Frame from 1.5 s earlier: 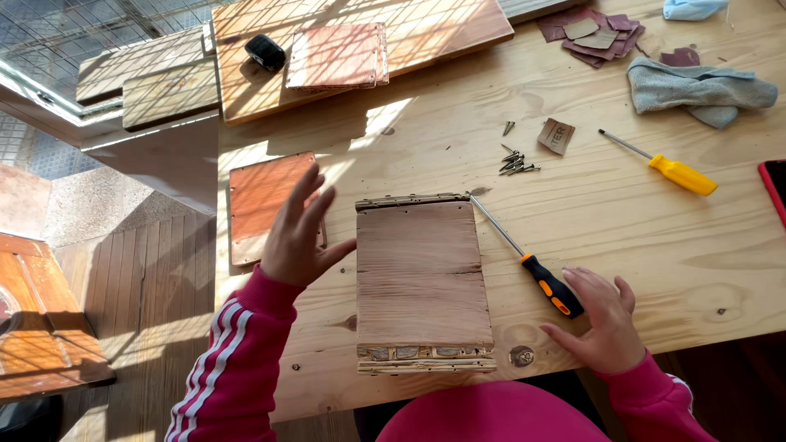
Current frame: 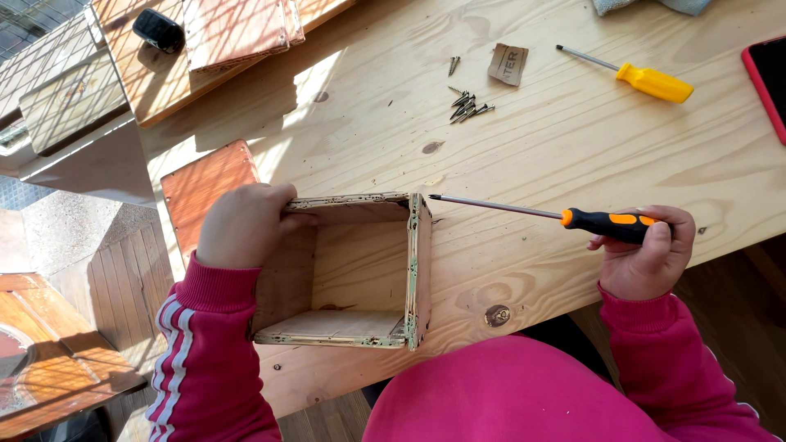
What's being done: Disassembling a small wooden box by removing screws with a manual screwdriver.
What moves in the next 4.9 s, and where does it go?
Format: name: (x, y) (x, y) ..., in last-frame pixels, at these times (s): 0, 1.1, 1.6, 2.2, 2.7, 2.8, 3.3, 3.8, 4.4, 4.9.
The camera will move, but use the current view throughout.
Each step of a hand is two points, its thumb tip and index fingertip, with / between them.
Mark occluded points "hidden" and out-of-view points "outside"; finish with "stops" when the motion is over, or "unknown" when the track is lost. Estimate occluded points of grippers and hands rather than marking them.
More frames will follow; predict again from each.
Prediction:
black and orange screwdriver: (567, 219) (559, 184) (562, 196) (558, 193) (569, 187) (565, 196) (560, 198) (555, 198) (553, 192) (559, 191)
left hand: (313, 218)/(275, 215) (314, 219)/(298, 213) stops
right hand: (657, 224)/(649, 213) (646, 182)/(639, 151) (656, 193)/(630, 158) (645, 186)/(626, 155) (666, 175)/(637, 171) (663, 180)/(635, 177) (658, 184)/(631, 179) (673, 175)/(608, 171) (679, 169)/(610, 168) (659, 183)/(648, 155)

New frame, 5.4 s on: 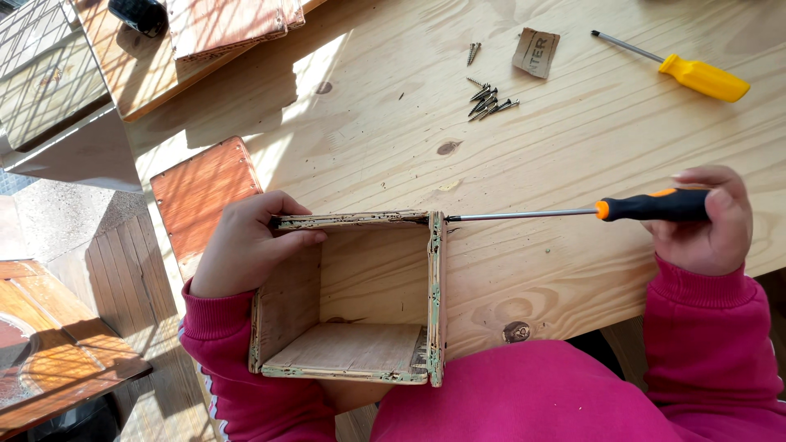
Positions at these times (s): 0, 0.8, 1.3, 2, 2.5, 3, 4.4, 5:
black and orange screwdriver: (596, 210) (594, 202) (600, 203) (598, 209) (603, 205) (604, 195) (606, 202) (607, 207)
right hand: (713, 196)/(681, 183) (756, 187)/(665, 174) (719, 198)/(687, 173) (740, 186)/(682, 181) (770, 199)/(693, 176) (727, 201)/(683, 150) (732, 197)/(695, 154) (751, 186)/(680, 174)

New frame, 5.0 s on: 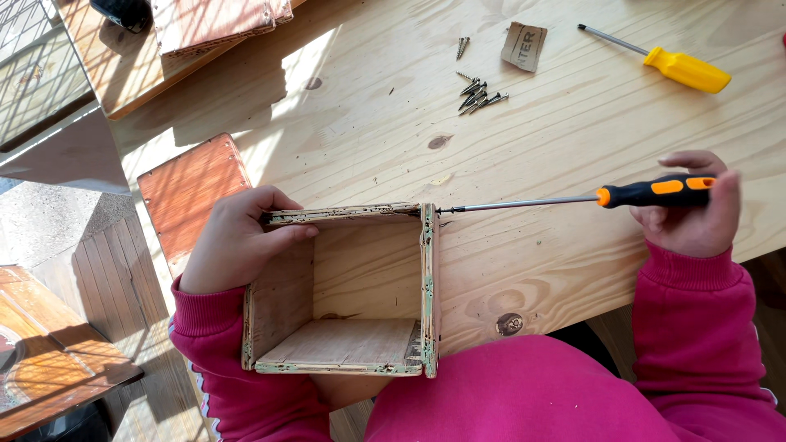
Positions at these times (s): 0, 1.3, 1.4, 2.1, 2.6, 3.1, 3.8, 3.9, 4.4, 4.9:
black and orange screwdriver: (596, 196) (569, 212) (569, 214) (568, 226) (569, 230) (569, 232) (569, 225) (569, 223) (567, 215) (575, 222)
right hand: (733, 172)/(665, 163) (668, 192)/(642, 202) (668, 194)/(644, 204) (667, 218)/(640, 222) (668, 225)/(640, 229) (668, 227)/(639, 231) (668, 210)/(640, 220) (667, 206)/(639, 217) (645, 219)/(651, 192) (668, 213)/(649, 212)

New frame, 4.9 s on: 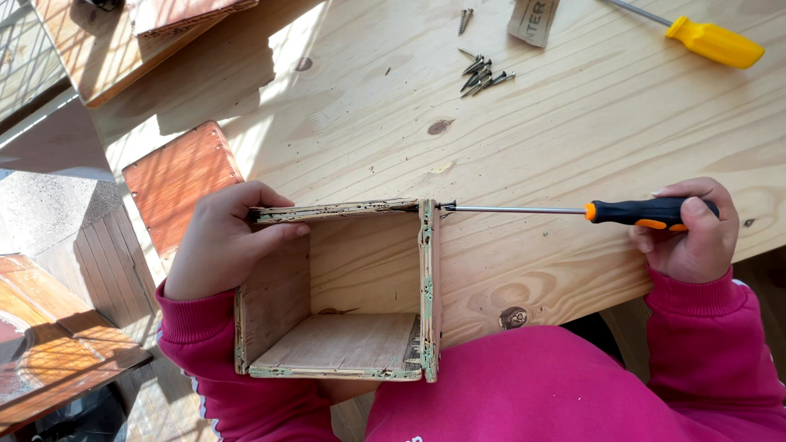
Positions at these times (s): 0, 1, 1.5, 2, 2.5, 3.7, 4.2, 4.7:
black and orange screwdriver: (585, 211) (579, 207) (580, 207) (579, 210) (580, 194) (586, 200) stops
right hand: (687, 203)/(665, 201) (675, 197)/(658, 194) (679, 198)/(660, 194) (713, 195)/(665, 189) (704, 188)/(661, 170) (690, 208)/(685, 166) (704, 193)/(676, 169) (722, 184)/(668, 172)

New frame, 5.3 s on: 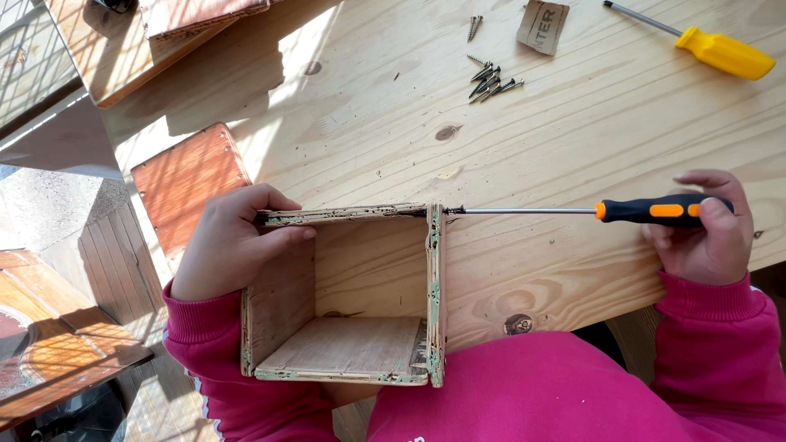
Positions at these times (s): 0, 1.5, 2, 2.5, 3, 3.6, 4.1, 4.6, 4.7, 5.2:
black and orange screwdriver: (596, 211) (598, 220) (597, 213) (577, 209) stops
left hand: (311, 232)/(293, 221) (456, 375)/(448, 334) (453, 369)/(446, 332) (452, 367)/(446, 330) (449, 364)/(446, 330) (449, 366)/(449, 330) stops
right hand: (702, 204)/(684, 183) (749, 203)/(670, 195) (709, 194)/(674, 197) (681, 192)/(652, 192) (680, 190)/(644, 180) (658, 202)/(652, 166) (681, 191)/(657, 170) (701, 171)/(653, 180) (667, 200)/(668, 166) (711, 170)/(657, 172)

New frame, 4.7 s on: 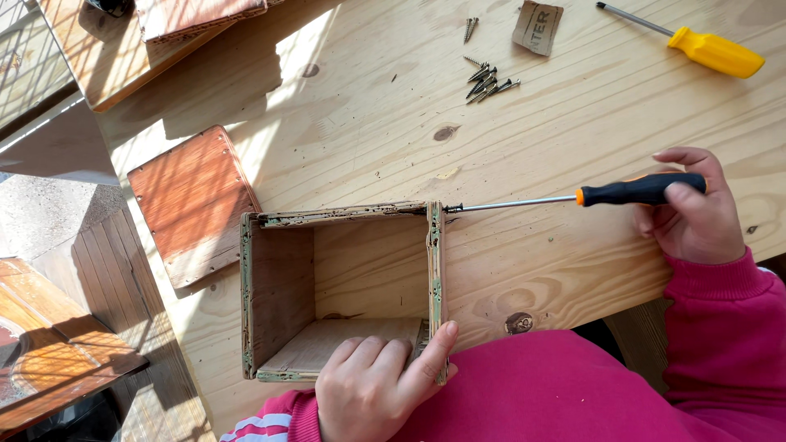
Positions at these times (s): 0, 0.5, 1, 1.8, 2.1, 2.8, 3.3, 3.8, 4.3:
black and orange screwdriver: (577, 196) (579, 195) (579, 194) (580, 191) (583, 192) (563, 235) (539, 219) stops
right hand: (665, 192)/(665, 158) (707, 161)/(655, 165) (701, 180)/(653, 161) (700, 169)/(656, 162) (692, 165)/(659, 164) (593, 192)/(611, 153) (457, 209)/(453, 204) (479, 107)/(491, 93) (453, 206)/(463, 197)

